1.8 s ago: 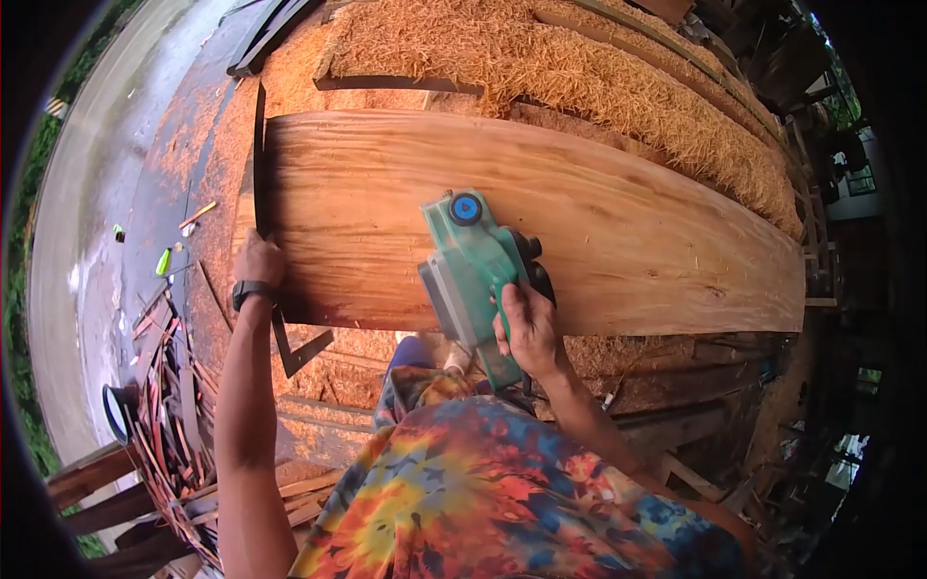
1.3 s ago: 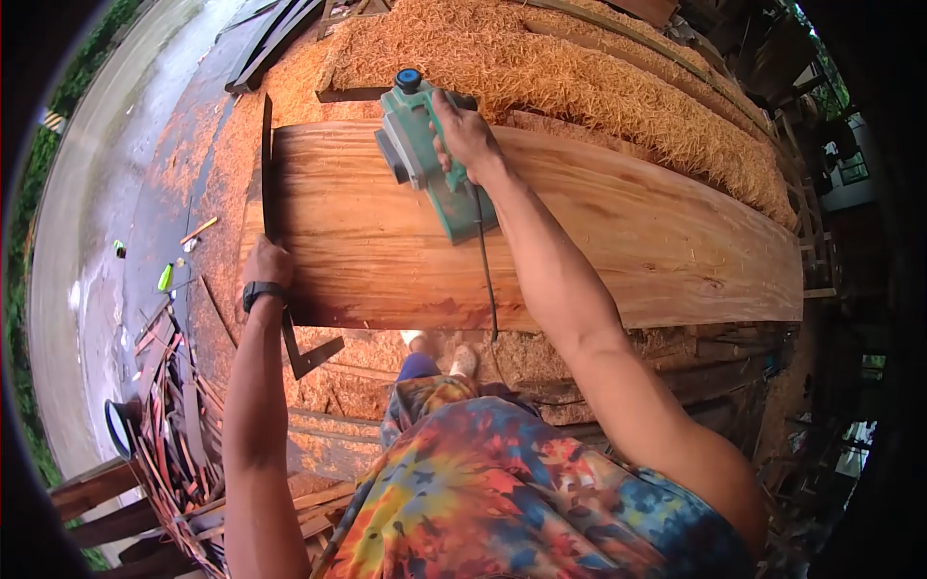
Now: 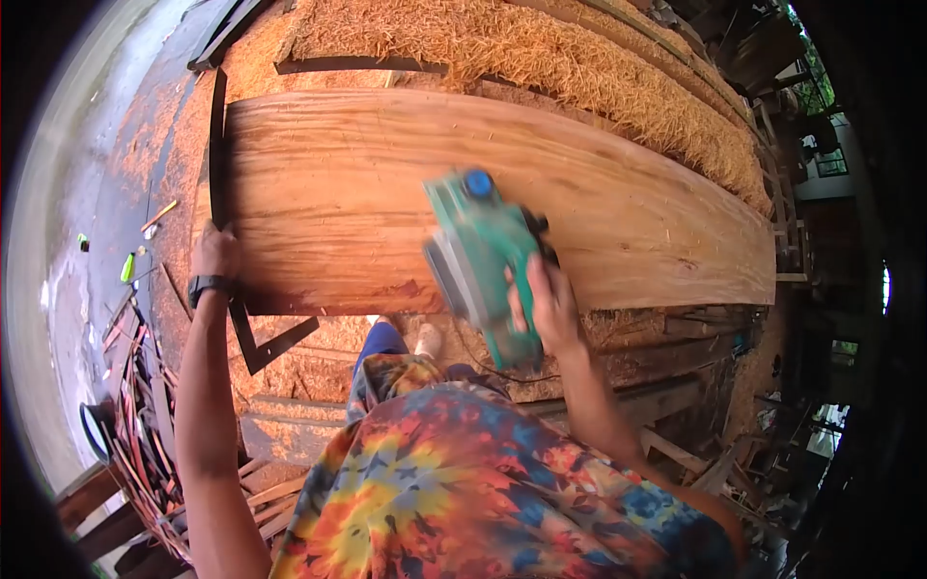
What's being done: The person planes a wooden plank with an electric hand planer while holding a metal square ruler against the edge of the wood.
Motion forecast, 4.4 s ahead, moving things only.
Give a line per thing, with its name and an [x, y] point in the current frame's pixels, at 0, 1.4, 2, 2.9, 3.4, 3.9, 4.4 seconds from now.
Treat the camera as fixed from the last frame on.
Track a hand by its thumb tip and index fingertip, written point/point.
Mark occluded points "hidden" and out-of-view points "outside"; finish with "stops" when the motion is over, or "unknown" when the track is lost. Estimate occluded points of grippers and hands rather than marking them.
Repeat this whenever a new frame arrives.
green electric hand planer: [488, 261] [526, 233] [515, 223] [433, 163] [516, 262] [545, 264] [431, 112]
right hand: [537, 256]/[508, 279] [578, 236]/[550, 257] [561, 194]/[532, 225] [435, 122]/[440, 158] [551, 263]/[535, 286] [601, 275]/[569, 291] [440, 53]/[436, 92]

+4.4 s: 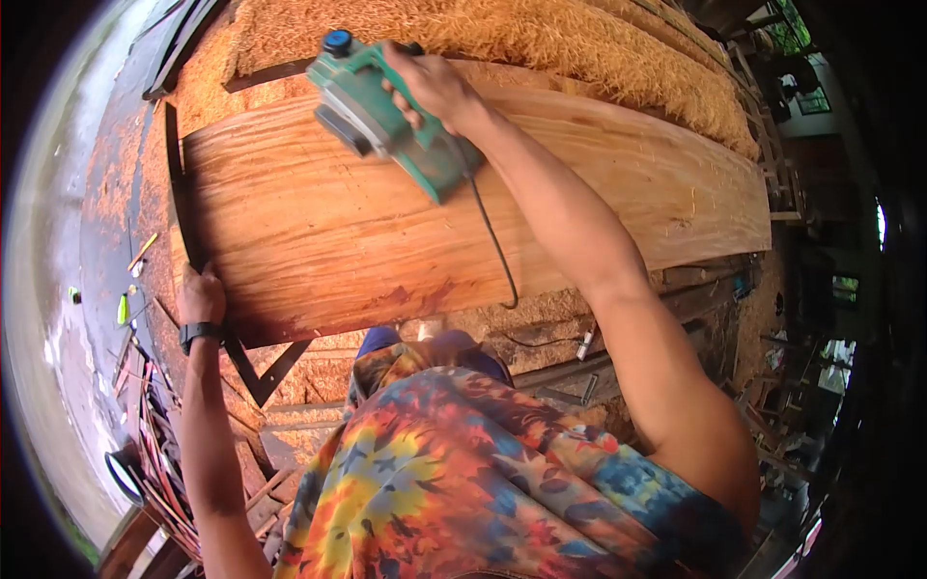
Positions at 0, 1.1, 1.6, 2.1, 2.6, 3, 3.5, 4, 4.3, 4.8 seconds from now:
green electric hand planer: [388, 113] [576, 219] [485, 107] [579, 267] [516, 182] [460, 115] [626, 244] [545, 124] [509, 122] [489, 249]
left hand: [206, 261]/[195, 269] [200, 264]/[181, 260] [196, 261]/[179, 261] [198, 263]/[180, 262] [195, 270]/[180, 268] [195, 266]/[180, 266] [196, 269]/[176, 257] [198, 266]/[184, 263] [201, 262]/[184, 260] [203, 264]/[190, 268]
right hand: [386, 47]/[390, 89] [637, 221]/[607, 239] [505, 45]/[492, 82] [641, 288]/[607, 299] [553, 172]/[533, 202] [443, 68]/[450, 109] [679, 263]/[651, 273] [587, 91]/[566, 123] [547, 66]/[527, 103] [547, 262]/[524, 283]

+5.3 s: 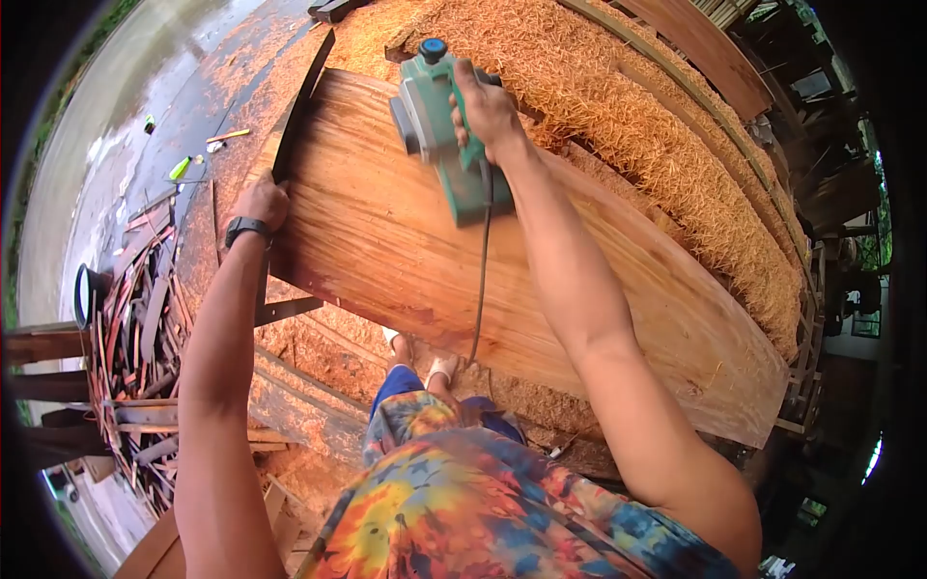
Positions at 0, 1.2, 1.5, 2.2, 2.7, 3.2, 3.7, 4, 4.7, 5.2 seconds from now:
green electric hand planer: [449, 127] [455, 146] [484, 210] [492, 228] [484, 173] [510, 216] [460, 239] [419, 278] [375, 161] [383, 200]
black metal L-shaped square ruler: [280, 166] [281, 167] [281, 167] [282, 168] [280, 168] [281, 168] [265, 172] [240, 177] stops
left hand: [285, 181]/[271, 180] [285, 179]/[270, 181] [285, 178]/[270, 177] [285, 179]/[272, 181] [284, 179]/[272, 180] [285, 179]/[272, 181] [268, 183]/[258, 187] [244, 188]/[236, 192] stops
right hand: [461, 63]/[454, 103] [458, 93]/[463, 127] [488, 169]/[485, 202] [521, 209]/[512, 238] [512, 118]/[500, 155] [554, 188]/[535, 218] [503, 211]/[484, 240] [446, 289]/[431, 302] [382, 113]/[383, 153] [397, 174]/[395, 212]

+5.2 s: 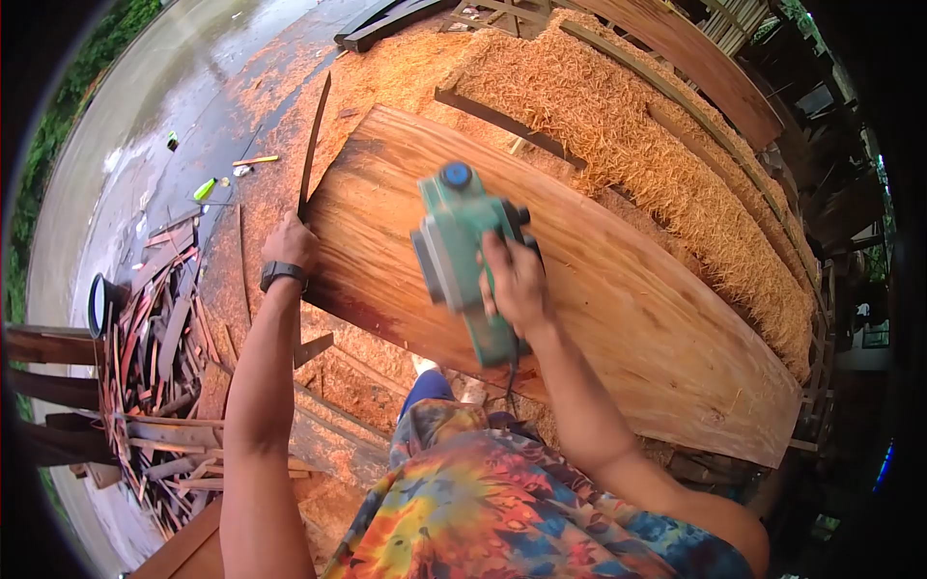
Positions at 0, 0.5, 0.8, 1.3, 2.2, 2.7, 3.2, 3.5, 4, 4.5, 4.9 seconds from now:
green electric hand planer: [472, 255] [460, 192] [516, 325] [469, 180] [504, 254] [501, 241] [549, 349] [501, 208] [553, 320] [544, 270] [530, 225]
right hand: [491, 232]/[480, 265] [467, 135]/[462, 174] [548, 334]/[528, 346] [481, 119]/[471, 156] [510, 224]/[508, 256] [510, 212]/[499, 232] [573, 379]/[559, 378] [502, 169]/[495, 191] [570, 328]/[555, 335] [564, 266]/[552, 282] [550, 180]/[532, 209]

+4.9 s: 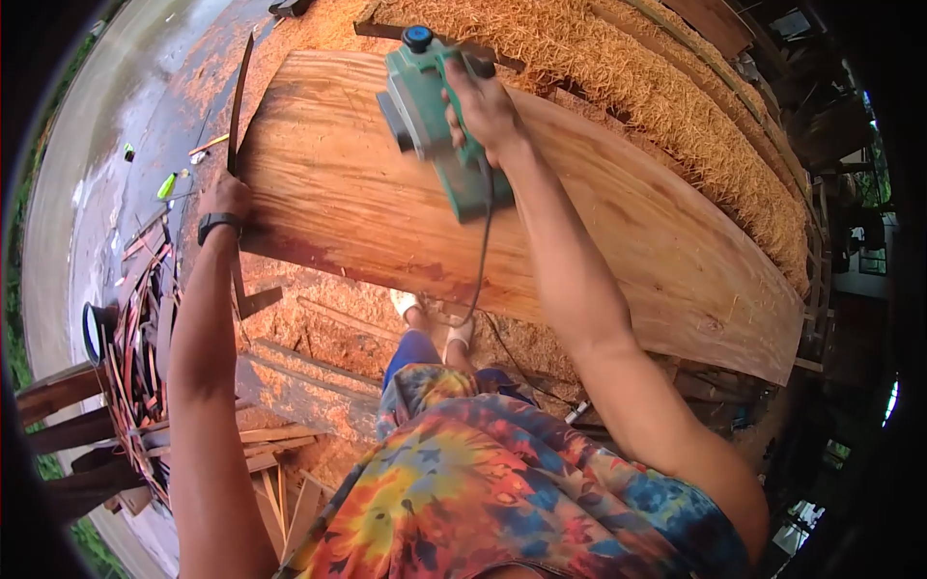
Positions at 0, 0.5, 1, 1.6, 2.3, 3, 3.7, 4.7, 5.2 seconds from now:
green electric hand planer: [440, 116] [492, 304] [343, 96] [340, 170] [307, 71] [300, 177] [310, 180] [328, 122] [356, 257]
black metal L-shaped square ruler: [232, 165] [231, 166] [232, 166] [231, 190] stops
left hand: [234, 175]/[225, 177] [234, 176]/[226, 174] [236, 177]/[229, 183] [239, 214]/[230, 209] stops
right hand: [450, 64]/[443, 100] [526, 359]/[517, 354] [333, 49]/[346, 86] [345, 203]/[356, 224] [303, 21]/[307, 57] [300, 145]/[312, 177] [316, 148]/[324, 178] [338, 64]/[338, 95] [384, 288]/[381, 293]

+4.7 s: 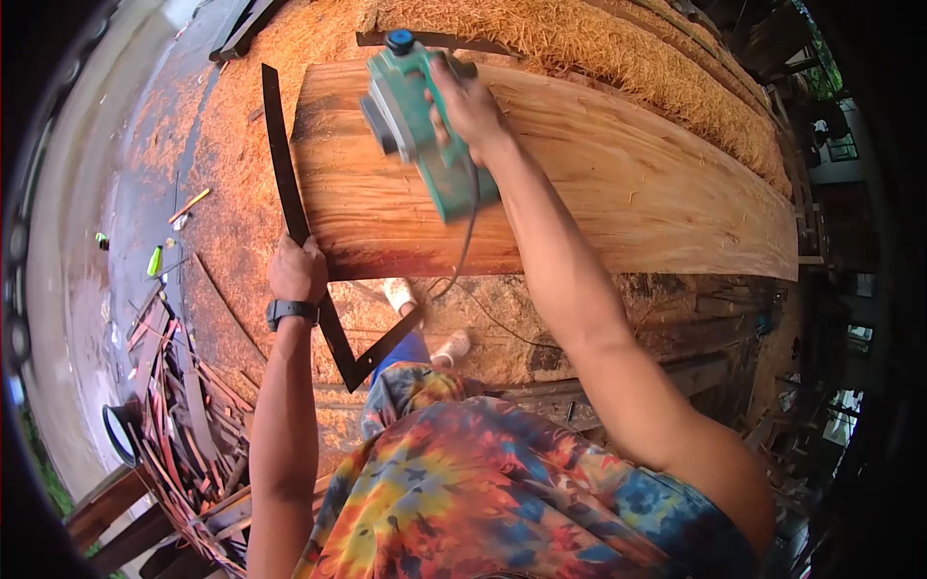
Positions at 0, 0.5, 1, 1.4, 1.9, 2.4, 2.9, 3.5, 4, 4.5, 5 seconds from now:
green electric hand planer: [426, 122] [504, 244] [423, 70] [492, 177] [512, 190] [428, 68] [447, 228] [392, 70] [462, 241] [390, 74] [490, 235]
right hand: [436, 62]/[427, 95] [560, 261]/[532, 273] [433, 14]/[427, 48] [541, 161]/[516, 189] [572, 190]/[543, 213] [450, 13]/[439, 49] [472, 241]/[462, 259] [390, 20]/[388, 59] [482, 264]/[477, 275] [378, 29]/[389, 62] [523, 248]/[508, 262]

